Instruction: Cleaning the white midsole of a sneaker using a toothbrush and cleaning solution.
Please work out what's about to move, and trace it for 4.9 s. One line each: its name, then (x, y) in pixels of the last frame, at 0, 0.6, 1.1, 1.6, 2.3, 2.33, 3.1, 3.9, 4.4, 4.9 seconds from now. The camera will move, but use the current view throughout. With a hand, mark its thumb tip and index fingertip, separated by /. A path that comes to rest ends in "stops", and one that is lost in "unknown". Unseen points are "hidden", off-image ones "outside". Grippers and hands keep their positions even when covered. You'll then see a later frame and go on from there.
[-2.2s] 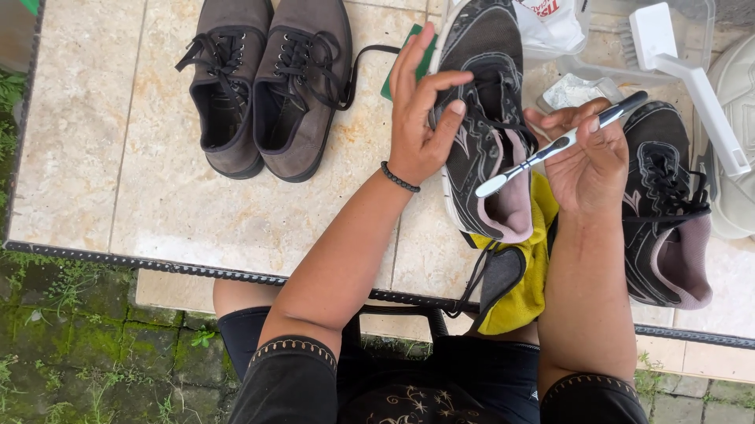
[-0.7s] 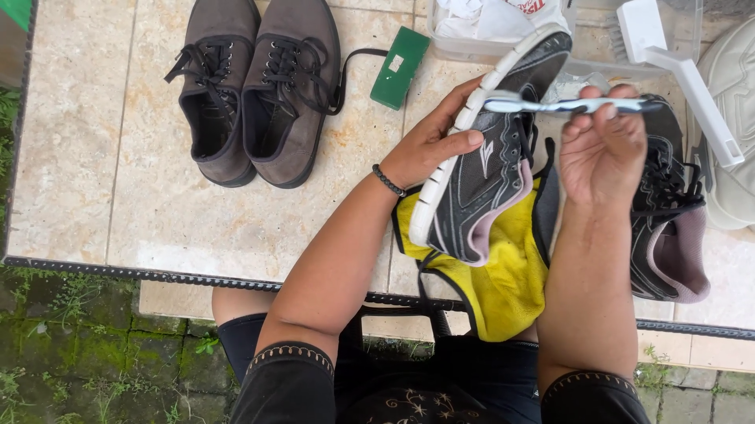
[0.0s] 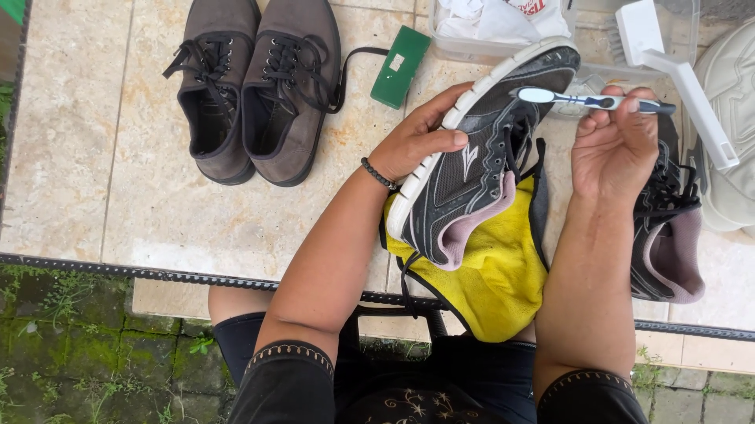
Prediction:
blue and white toothbrush: (596, 101) (583, 99) (574, 108) (615, 103) (579, 109) (581, 108) (598, 92) (560, 103) (598, 95) (585, 96)
left hand: (465, 137)/(482, 88) (461, 125)/(473, 78) (470, 126)/(476, 81) (473, 134)/(483, 84) (467, 127)/(474, 84) (467, 128)/(475, 85) (464, 124)/(471, 74) stops
right hand: (622, 98)/(632, 103) (598, 96)/(623, 94) (597, 101)/(615, 98) (644, 89)/(665, 90) (598, 102)/(620, 98) (606, 98)/(630, 93) (612, 89)/(630, 100) (575, 108)/(600, 102) (613, 98)/(635, 102) (607, 94)/(631, 92)

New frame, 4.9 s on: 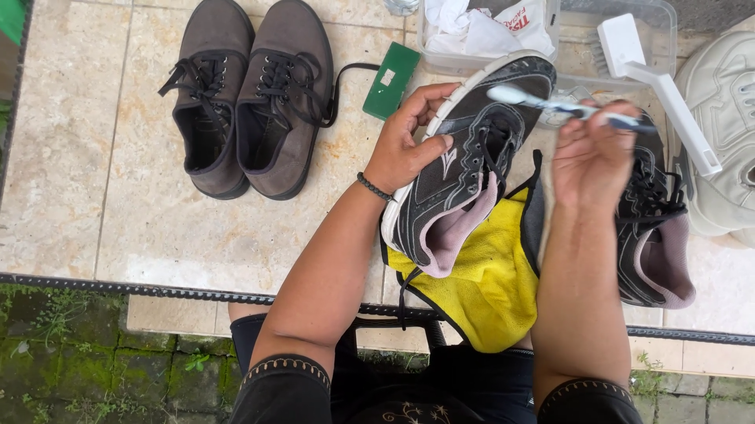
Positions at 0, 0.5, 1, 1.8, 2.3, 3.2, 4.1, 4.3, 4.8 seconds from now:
blue and white toothbrush: (571, 110) (535, 127) (605, 113) (608, 108) (546, 116) (551, 126) (557, 124) (539, 137) (531, 149)
left hand: (452, 138)/(457, 91) (451, 139)/(457, 90) (450, 137)/(456, 87) (448, 136)/(453, 87) (453, 137)/(454, 80) (464, 162)/(474, 108) (469, 206)/(483, 112) (469, 207)/(481, 109) (469, 211)/(486, 115)
right hand: (592, 107)/(615, 105) (553, 128)/(573, 121) (620, 114)/(644, 120) (629, 110)/(652, 109) (577, 114)/(583, 115) (562, 118)/(588, 108) (573, 115)/(587, 113) (552, 128)/(560, 124) (542, 138)/(549, 130)

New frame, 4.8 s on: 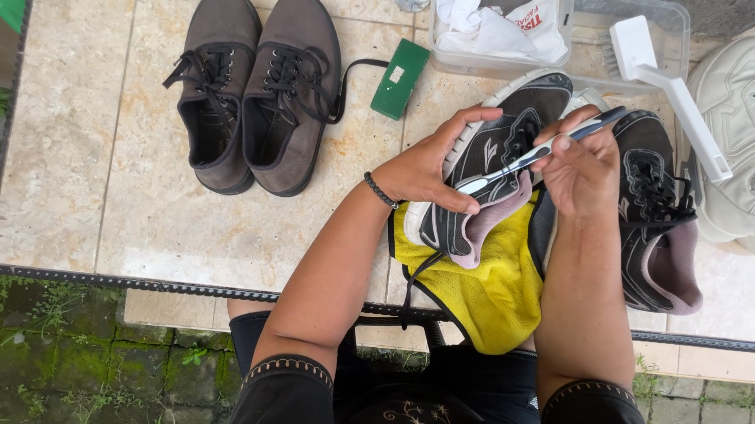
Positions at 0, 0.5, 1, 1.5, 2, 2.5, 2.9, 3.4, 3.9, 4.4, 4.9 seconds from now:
blue and white toothbrush: (543, 150) (569, 141) (562, 147) (573, 143) (568, 131) (545, 147) (570, 125) (569, 125) (569, 128) (596, 126) (595, 127)
right hand: (554, 139)/(562, 131) (578, 122)/(600, 119) (570, 125)/(592, 124) (580, 122)/(604, 122) (582, 117)/(600, 115) (556, 134)/(567, 117) (583, 118)/(606, 109) (580, 115)/(607, 110) (581, 116)/(609, 112) (608, 114)/(638, 111) (610, 113)/(638, 113)

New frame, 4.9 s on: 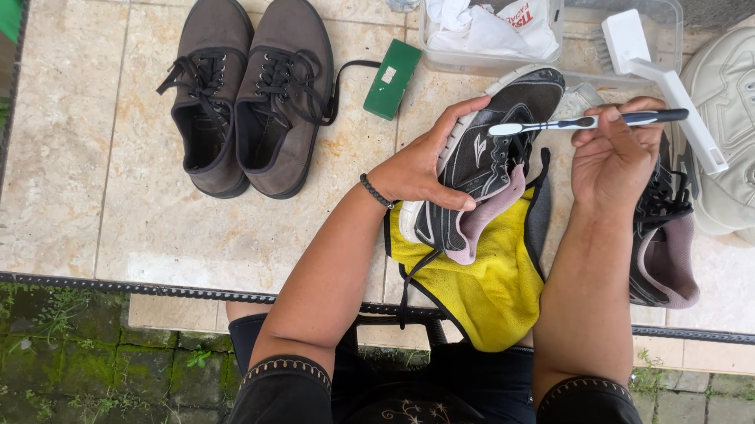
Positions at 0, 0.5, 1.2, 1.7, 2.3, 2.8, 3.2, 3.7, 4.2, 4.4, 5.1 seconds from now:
black sneaker with pink lining and white sole: (480, 164) (480, 164) (480, 162) (479, 164) (478, 165) (477, 166) (480, 167) (490, 166) (503, 165) (508, 162) (494, 169)
blue and white toothbrush: (587, 122) (595, 121) (579, 132) (564, 128) (561, 127) (540, 137) (561, 122) (561, 123) (579, 123) (577, 119) (539, 152)
left hand: (475, 207)/(487, 100) (476, 207)/(487, 100) (476, 205)/(487, 100) (475, 207)/(486, 101) (476, 206)/(484, 101) (473, 207)/(483, 100) (446, 171)/(478, 99) (464, 213)/(482, 112) (466, 201)/(490, 114) (468, 196)/(483, 118) (436, 187)/(465, 143)
right hand: (602, 108)/(630, 108) (612, 107)/(641, 107) (590, 120)/(614, 114) (577, 116)/(600, 111) (575, 112)/(594, 105) (555, 124)/(568, 120) (577, 113)/(598, 109) (586, 112)/(593, 110) (602, 110)/(618, 112) (598, 109)/(613, 111) (549, 133)/(560, 153)

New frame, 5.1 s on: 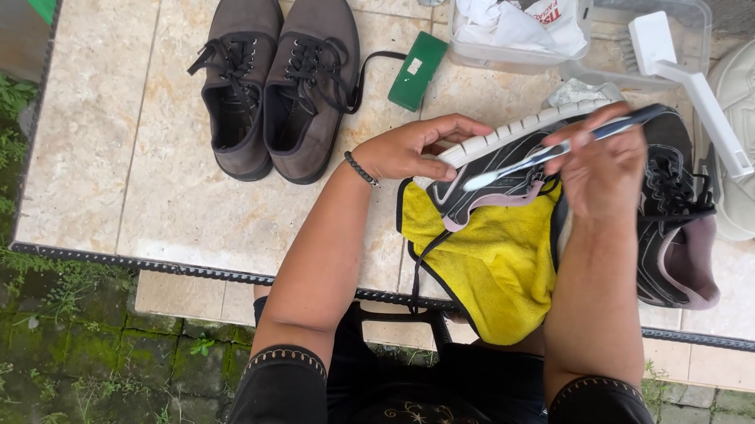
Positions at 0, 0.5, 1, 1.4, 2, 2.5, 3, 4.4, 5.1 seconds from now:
blue and white toothbrush: (564, 147) (582, 139) (520, 167) (540, 153) (508, 167) (528, 169) (501, 183) (526, 167) (570, 143)
left hand: (459, 177)/(490, 134) (458, 173)/(489, 134) (465, 151)/(491, 133) (464, 146)/(489, 132) stops
right hand: (575, 129)/(587, 148) (599, 117)/(627, 100) (519, 166)/(533, 152) (548, 143)/(562, 131) (509, 166)/(525, 160) (535, 159)/(550, 155) (490, 185)/(506, 181) (518, 165)/(533, 157) (576, 125)/(596, 119)

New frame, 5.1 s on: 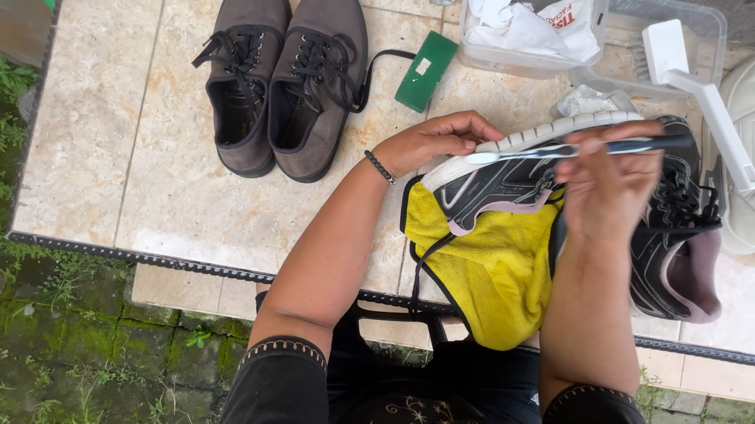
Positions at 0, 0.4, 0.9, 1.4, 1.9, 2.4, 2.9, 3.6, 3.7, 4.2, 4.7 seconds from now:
blue and white toothbrush: (578, 150) (609, 142) (603, 139) (546, 156) (529, 163) (541, 159) (541, 157) (596, 136) (616, 134) (600, 143) (690, 134)
left hand: (474, 146)/(500, 139) (474, 149)/(497, 141) (473, 147)/(497, 138) (473, 146)/(498, 138) (474, 146)/(497, 137) (474, 147)/(498, 139) (473, 145)/(498, 138) (472, 180)/(494, 138) stops
right hand: (585, 132)/(606, 126) (623, 122)/(640, 128) (616, 125)/(645, 119) (550, 149)/(569, 131) (530, 156)/(557, 138) (545, 149)/(584, 130) (548, 143)/(569, 132) (615, 120)/(654, 117) (627, 124)/(671, 122) (616, 124)/(647, 121) (746, 130)/(753, 121)

